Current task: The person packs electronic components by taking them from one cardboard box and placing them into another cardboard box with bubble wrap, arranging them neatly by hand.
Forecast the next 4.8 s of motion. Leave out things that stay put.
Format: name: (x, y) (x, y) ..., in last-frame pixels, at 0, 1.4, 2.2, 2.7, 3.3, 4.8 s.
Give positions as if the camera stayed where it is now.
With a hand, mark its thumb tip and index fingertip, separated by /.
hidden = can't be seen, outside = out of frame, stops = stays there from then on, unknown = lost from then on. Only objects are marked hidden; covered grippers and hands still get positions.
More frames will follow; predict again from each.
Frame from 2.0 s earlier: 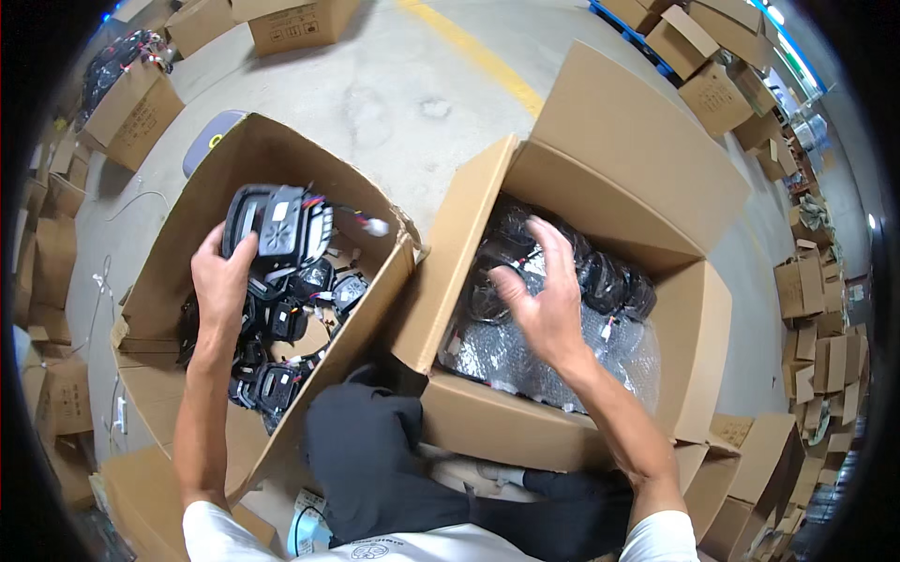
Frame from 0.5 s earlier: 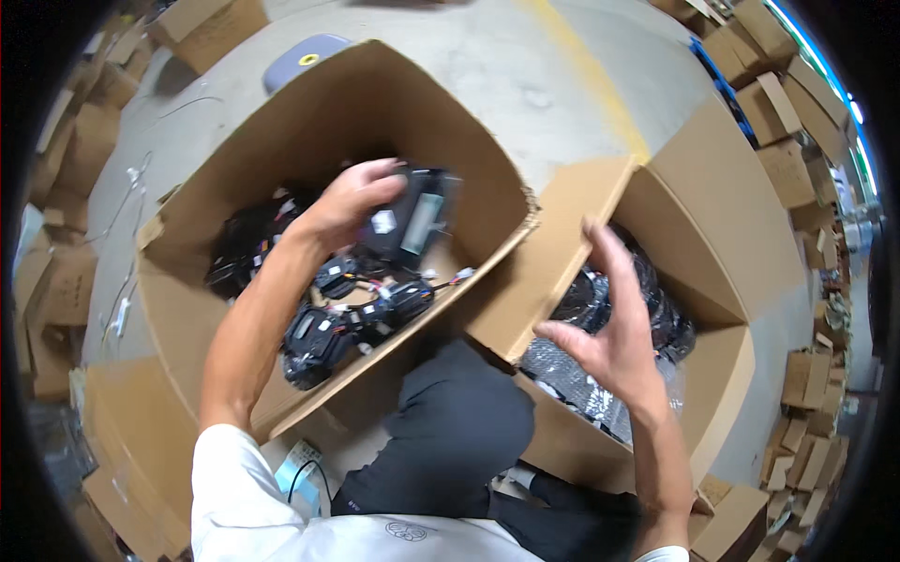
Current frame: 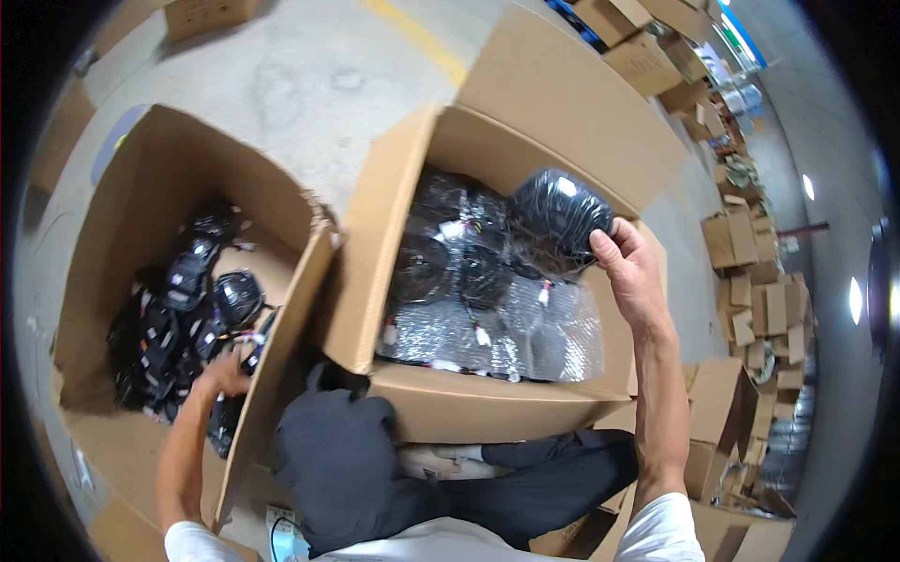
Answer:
black wrapped display unit: (560, 218) (538, 249) stops
black wrapped display unit: hidden (380, 170) (702, 251) (563, 302) hidden (544, 306)
black wrapped display unit: hidden hidden (545, 320) (555, 314) (563, 291) (586, 308)
black wrapped display unit: hidden (182, 350) (457, 379) (474, 382) (507, 370) (494, 337)
right hand: (583, 240)/(580, 239) (491, 225)/(502, 148) (730, 269)/(711, 249) (558, 299)/(576, 279) (560, 313)/(575, 287) (502, 320)/(496, 321)

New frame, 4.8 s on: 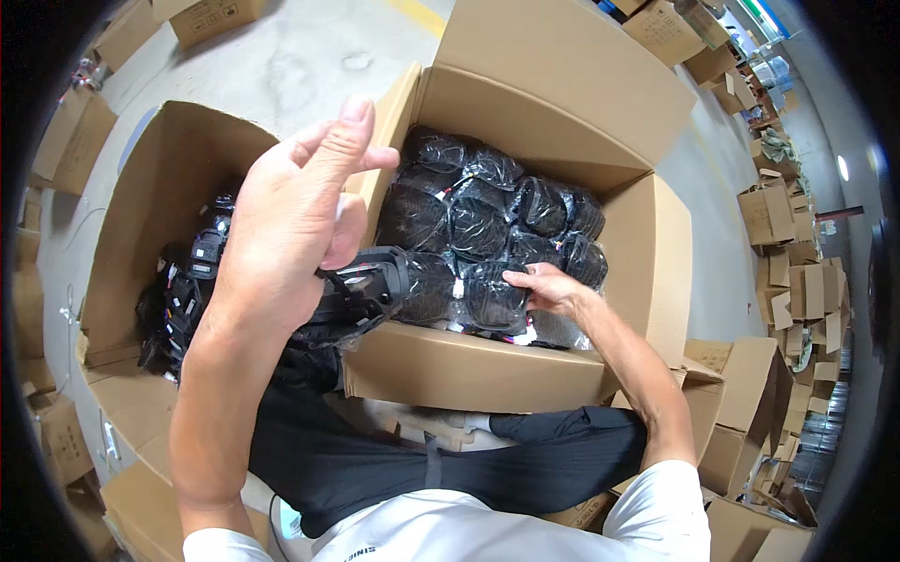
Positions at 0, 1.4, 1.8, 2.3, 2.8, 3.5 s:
black wrapped display unit: (352, 295) (547, 318) (552, 314) (557, 309) (546, 302) (534, 309)
black wrapped display unit: hidden hidden (194, 287) (258, 270) (225, 231) (628, 246)
left hand: (366, 104)/(369, 144) (499, 204)/(510, 243) (586, 313)/(563, 304) (257, 266)/(239, 244) (210, 239)/(212, 244) (497, 195)/(533, 199)
right hand: (504, 278)/(500, 281) (546, 289)/(547, 300) (556, 334)/(551, 286) (556, 347)/(553, 282) (526, 317)/(530, 270) (669, 216)/(646, 202)

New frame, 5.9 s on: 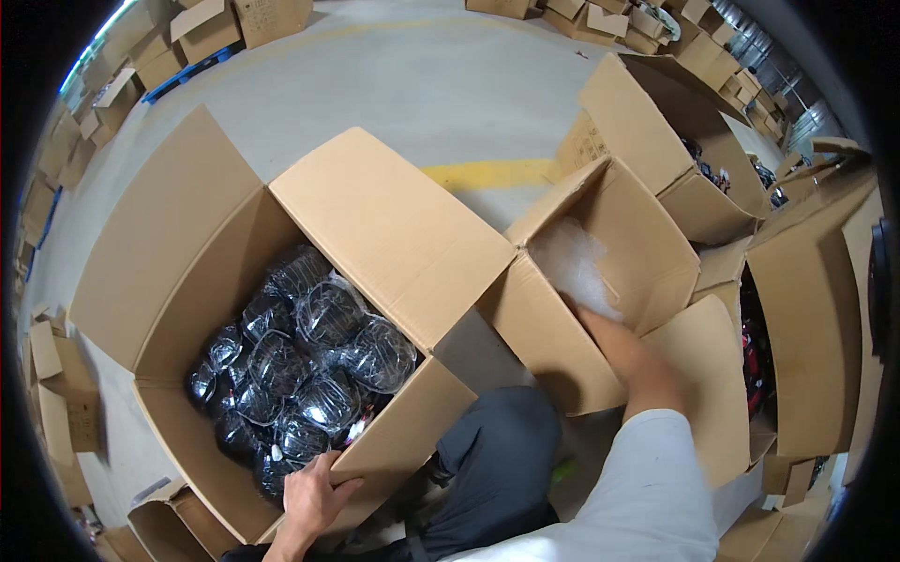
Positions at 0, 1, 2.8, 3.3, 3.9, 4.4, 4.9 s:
clear bubble wrap sheet: (577, 267) (471, 436) (111, 377) (250, 398) (251, 415) stops
left hand: (360, 483)/(337, 457) (363, 456)/(370, 406) (134, 501)/(130, 494) (268, 488)/(255, 466) (161, 556)/(144, 539) outside outside
right hand: (556, 276)/(554, 278) (426, 528)/(415, 509) (272, 308)/(271, 303) (328, 390)/(330, 360) (312, 422)/(303, 398) (335, 500)/(317, 476) (314, 508)/(297, 485)

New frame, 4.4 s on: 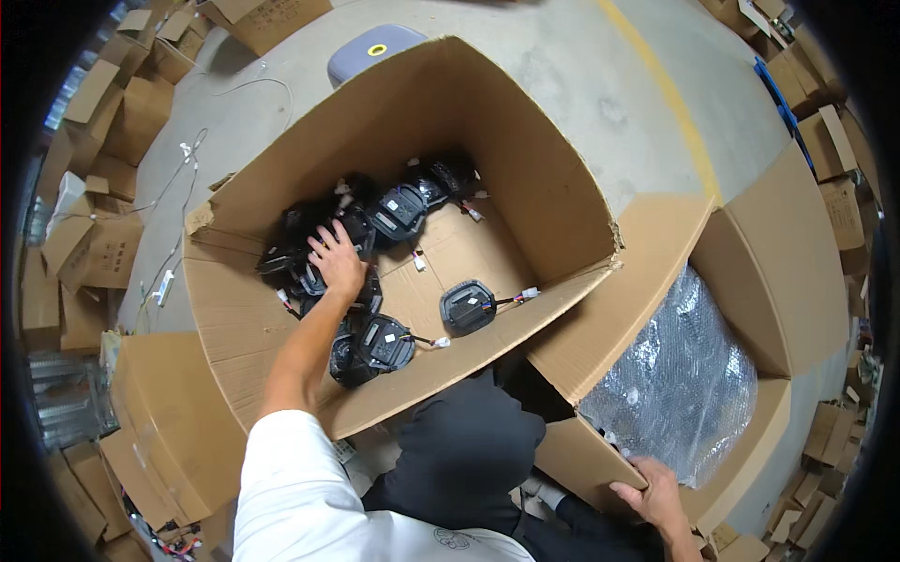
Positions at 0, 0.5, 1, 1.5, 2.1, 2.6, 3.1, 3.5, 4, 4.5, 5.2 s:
black wrapped display unit: hidden (319, 202) (760, 446) (673, 270) (685, 282) stops
black wrapped display unit: hidden (318, 266) (620, 468) (630, 363) (667, 310) (723, 305) (710, 308) stops
black wrapped display unit: hidden hidden hidden hidden hidden hidden hidden hidden hidden (494, 316) (708, 327)
black wrapped display unit: hidden hidden hidden hidden hidden hidden hidden hidden hidden (544, 245) (728, 393)
left hand: (363, 259)/(335, 221) (314, 216)/(320, 216) (756, 437)/(728, 398) (688, 284)/(677, 267) (679, 227)/(677, 214) (716, 385)/(715, 344) (593, 268)/(594, 239) (316, 290)/(313, 275) (299, 281)/(296, 273) (427, 383)/(505, 362) (718, 420)/(741, 409)
right hand: (615, 487)/(630, 464) (620, 479)/(636, 456) (742, 494)/(795, 353) (691, 273)/(684, 269) (671, 347)/(670, 314) (739, 310)/(728, 302) (694, 364)/(699, 354) (625, 467)/(643, 449) (620, 465)/(638, 451) (582, 421)/(611, 377) (728, 342)/(719, 349)

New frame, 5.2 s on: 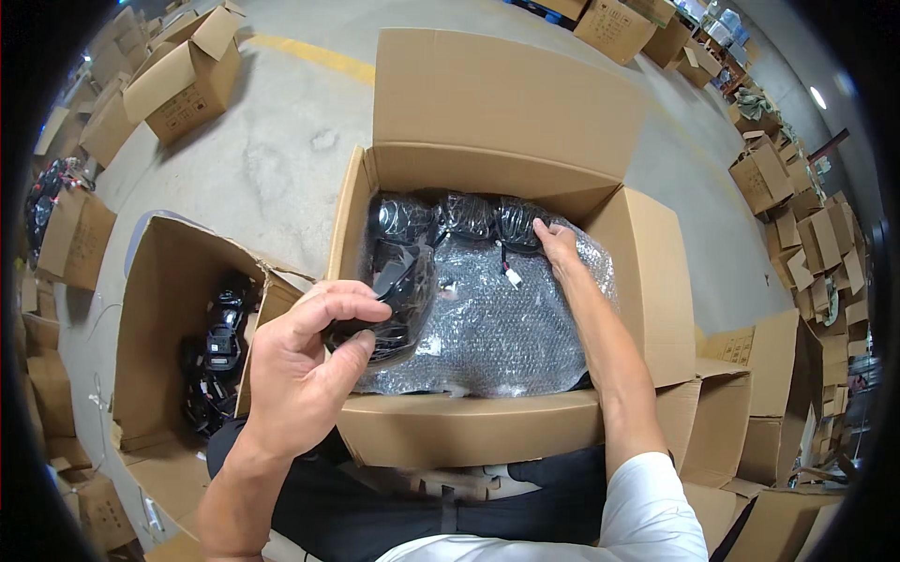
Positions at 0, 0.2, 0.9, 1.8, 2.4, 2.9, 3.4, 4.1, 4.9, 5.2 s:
black wrapped display unit: (385, 302) (413, 332) (578, 228) (568, 224) stops
black wrapped display unit: hidden hidden hidden hidden (194, 414) (201, 361) (419, 429) (396, 402) (388, 295) (388, 295)
black wrapped display unit: hidden hidden hidden hidden (173, 387) (73, 285) (472, 333) (441, 266) (249, 220) (309, 261)
left hand: (367, 340)/(380, 310) (395, 336)/(407, 299) (407, 348)/(407, 313) (233, 384)/(196, 378) (167, 396)/(164, 390) (42, 351)/(53, 304) (434, 365)/(451, 293) (438, 271)/(446, 246) (264, 213)/(276, 187) (313, 257)/(340, 225)
right hand: (536, 221)/(537, 233) (521, 221)/(520, 212) (595, 224)/(586, 226) (459, 422)/(473, 389) (463, 419)/(469, 391) (290, 356)/(259, 320) (464, 320)/(418, 314) (389, 422)/(386, 374) (427, 292)/(439, 267) (471, 220)/(443, 220)

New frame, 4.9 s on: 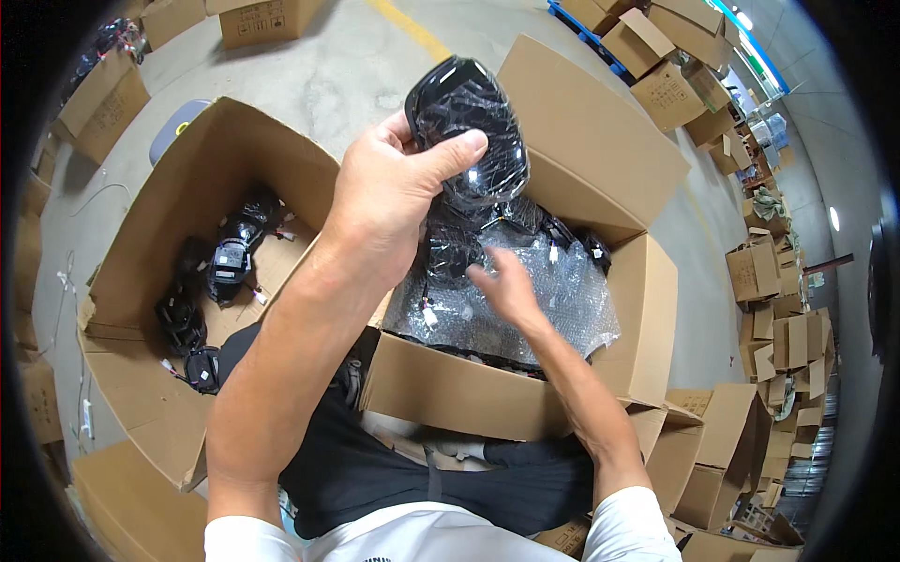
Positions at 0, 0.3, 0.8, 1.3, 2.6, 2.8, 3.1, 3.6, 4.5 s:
black wrapped display unit: (467, 133) (493, 190) (530, 252) (512, 271) (512, 271) (512, 271) (512, 271) (512, 271) hidden
black wrapped display unit: hidden hidden hidden hidden (570, 171) (583, 275) (546, 292) (540, 285) (528, 274)
black wrapped display unit: (229, 267) (229, 267) (230, 270) (231, 274) (382, 179) (466, 213) (511, 259) (565, 291) (565, 297)
left hand: (475, 136)/(471, 121) (501, 188)/(504, 176) (381, 104)/(370, 95) (235, 302)/(215, 301) (338, 145)/(370, 158) (461, 190)/(463, 192) (512, 235)/(501, 237) (563, 291)/(539, 285) (195, 345)/(192, 361)
right hand: (473, 266)/(487, 249) (561, 216)/(521, 209) (549, 238)/(534, 237) (524, 325)/(535, 308) (555, 208)/(588, 173) (600, 266)/(596, 264) (555, 291)/(561, 295) (581, 286)/(590, 274) (566, 343)/(569, 332)

